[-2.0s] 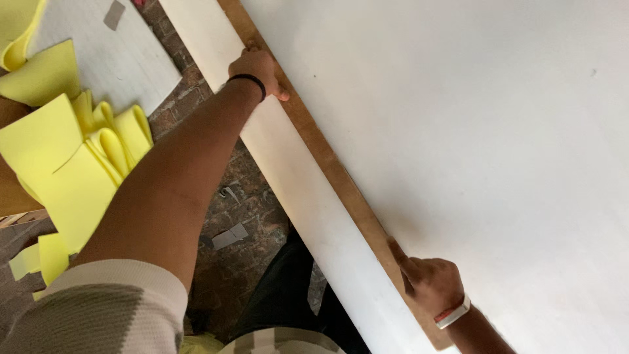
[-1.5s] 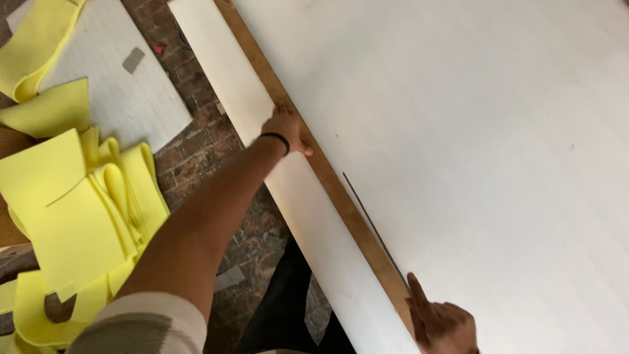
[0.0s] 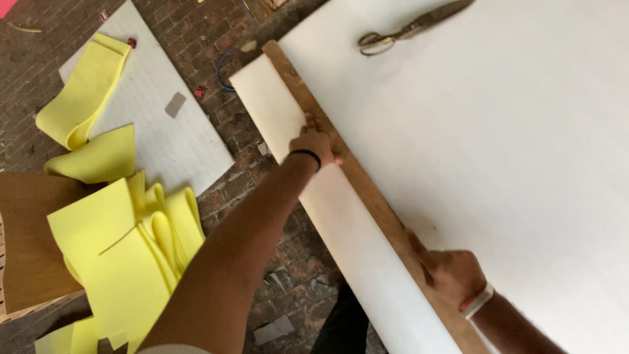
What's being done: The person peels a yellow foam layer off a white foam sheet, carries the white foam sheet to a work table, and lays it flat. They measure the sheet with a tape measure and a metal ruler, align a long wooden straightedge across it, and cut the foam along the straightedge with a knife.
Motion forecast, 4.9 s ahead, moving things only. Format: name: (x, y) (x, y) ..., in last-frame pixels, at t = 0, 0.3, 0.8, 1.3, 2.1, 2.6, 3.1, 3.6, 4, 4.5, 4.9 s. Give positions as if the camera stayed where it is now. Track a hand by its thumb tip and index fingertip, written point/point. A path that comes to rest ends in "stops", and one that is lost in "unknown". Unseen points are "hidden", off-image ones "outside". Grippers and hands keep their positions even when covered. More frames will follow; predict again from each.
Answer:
long wooden straightedge: (364, 187) (369, 197) (388, 233) (379, 233) (417, 310) outside outside outside outside outside outside
flat metal knife blade: (395, 216) (404, 228) (486, 353) outside outside outside outside outside outside outside outside
left hand: (341, 159)/(317, 116) (385, 228)/(366, 193) (409, 273)/(389, 224) (403, 272)/(378, 210) outside outside outside outside outside outside outside
right hand: (424, 260)/(405, 227) (435, 265)/(415, 236) outside outside outside outside outside outside outside outside outside

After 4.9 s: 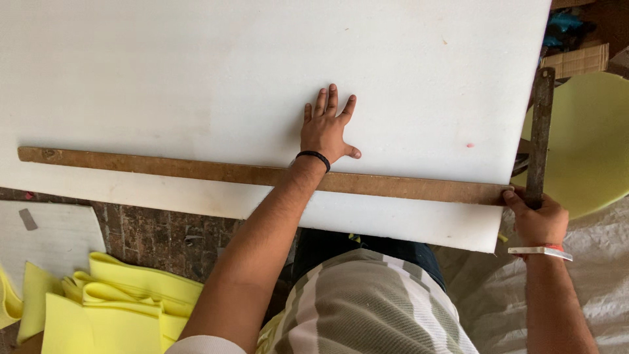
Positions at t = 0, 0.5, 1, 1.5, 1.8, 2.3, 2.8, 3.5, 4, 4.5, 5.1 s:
long wooden straightedge: (260, 175) (260, 175) (261, 172) (263, 170) (248, 163) (213, 154) (194, 149) (158, 146) (113, 148) (117, 151) (136, 150)
flat metal knife blade: (540, 135) (537, 132) (535, 124) (520, 111) (342, 117) (319, 137) (209, 117) (52, 88) (17, 88) (25, 98) (20, 102)
left hand: (359, 159)/(353, 96) (373, 168)/(353, 91) (371, 164)/(351, 92) (371, 166)/(351, 94) (284, 127)/(265, 109) (172, 140)/(135, 151) (175, 136)/(136, 145) (84, 128)/(50, 143) (89, 134)/(50, 147) (92, 136)/(56, 147) (100, 137)/(64, 144)
right hand: (508, 195)/(512, 192) (506, 191)/(511, 189) (505, 184)/(510, 183) (498, 177)/(513, 168) (375, 165)/(380, 150) (320, 148)/(327, 128) unknown

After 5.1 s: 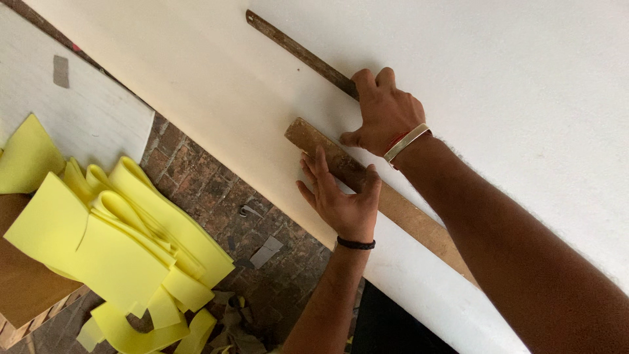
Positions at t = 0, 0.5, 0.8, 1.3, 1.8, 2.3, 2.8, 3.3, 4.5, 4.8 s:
long wooden straightedge: (457, 254) (451, 250) (438, 241) (538, 350) outside outside outside outside outside (541, 347)
flat metal knife blade: (307, 57) (308, 58) (314, 58) outside outside outside outside outside outside outside
left hand: (371, 168)/(318, 147) (374, 168)/(319, 147) (372, 167)/(323, 146) (358, 175)/(304, 157) outside outside outside outside outside outside
right hand: (342, 146)/(362, 84) (343, 144)/(361, 84) (344, 143)/(364, 86) outside outside outside outside outside outside outside

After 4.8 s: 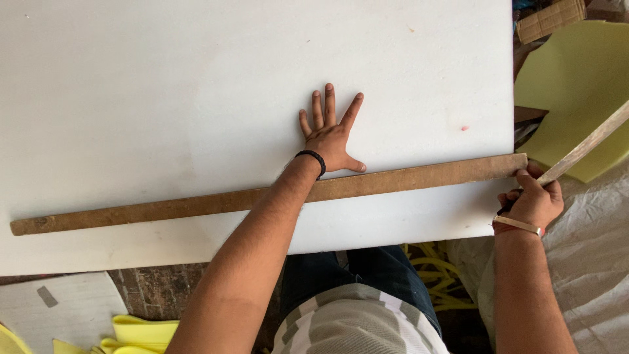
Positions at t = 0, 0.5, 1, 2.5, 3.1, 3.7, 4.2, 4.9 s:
long wooden straightedge: (285, 195) (280, 196) (259, 188) (189, 182) (227, 174) (230, 177) (225, 183) (229, 183)
flat metal knife blade: (587, 145) (584, 140) (510, 18) (84, 189) (227, 168) (227, 170) (417, 147) (597, 118)
left hand: (362, 175)/(360, 95) (361, 175)/(359, 94) (258, 151)/(233, 127) (191, 188)/(133, 189) (182, 187)/(136, 194) (287, 171)/(237, 173) (271, 179)/(220, 180) (267, 182)/(218, 190)
right hand: (522, 173)/(528, 168) (522, 176)/(529, 172) (478, 112)/(480, 96) (143, 187)/(105, 184) (281, 156)/(248, 164) (279, 167)/(250, 162) (471, 145)/(437, 141) outside

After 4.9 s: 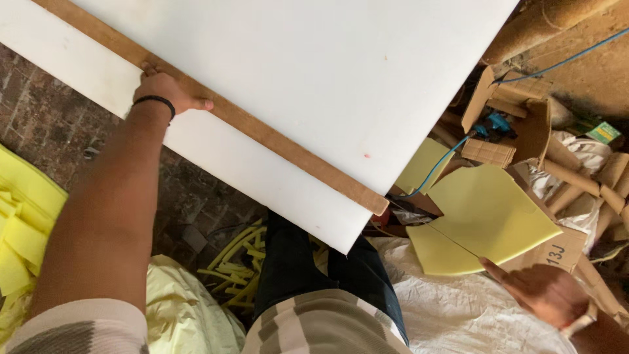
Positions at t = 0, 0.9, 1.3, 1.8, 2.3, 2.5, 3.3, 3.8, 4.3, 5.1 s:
long wooden straightedge: (177, 79) (157, 55) (143, 48) (181, 76) (192, 83) (192, 88) (195, 91) (213, 65) (137, 32) (137, 32)
flat metal knife blade: (457, 243) outside outside (174, 62) (231, 98) (273, 130) (443, 240) (400, 84) (301, 96) (156, 50)
left hand: (210, 105)/(163, 76) (141, 49)/(92, 10) (148, 55)/(95, 14) (148, 58)/(96, 22) (257, 136)/(221, 98) (260, 138)/(218, 100) (250, 133)/(209, 107) (261, 110)/(255, 87) (187, 163)/(191, 151) (29, 144)/(42, 132)
right hand: (509, 285)/(487, 259) (120, 5)/outside outside (217, 89)/(192, 70) (267, 121)/(244, 104) (311, 152)/(286, 135) (477, 263)/(460, 243) (400, 169)/(405, 161) (334, 156)/(341, 153) (189, 110)/(203, 110)

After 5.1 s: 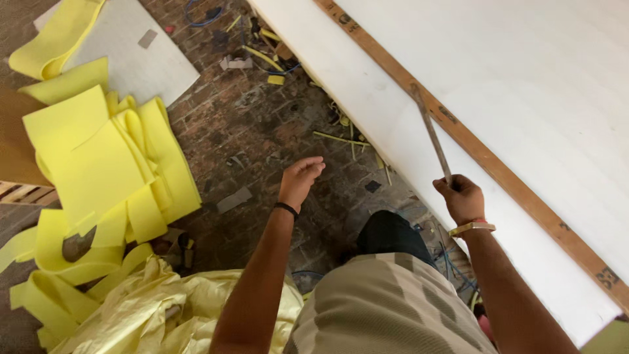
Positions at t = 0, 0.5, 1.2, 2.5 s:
long wooden straightedge: (452, 126) (448, 130) (465, 68) (472, 92)
flat metal knife blade: (432, 136) (426, 104) (420, 52) (406, 118)
left hand: (319, 165)/(321, 158) (313, 131)/(317, 127) (324, 107)/(332, 85) (317, 106)/(323, 102)
right hand: (434, 184)/(440, 187) (430, 140)/(449, 124) (430, 86)/(435, 84) (375, 149)/(375, 151)

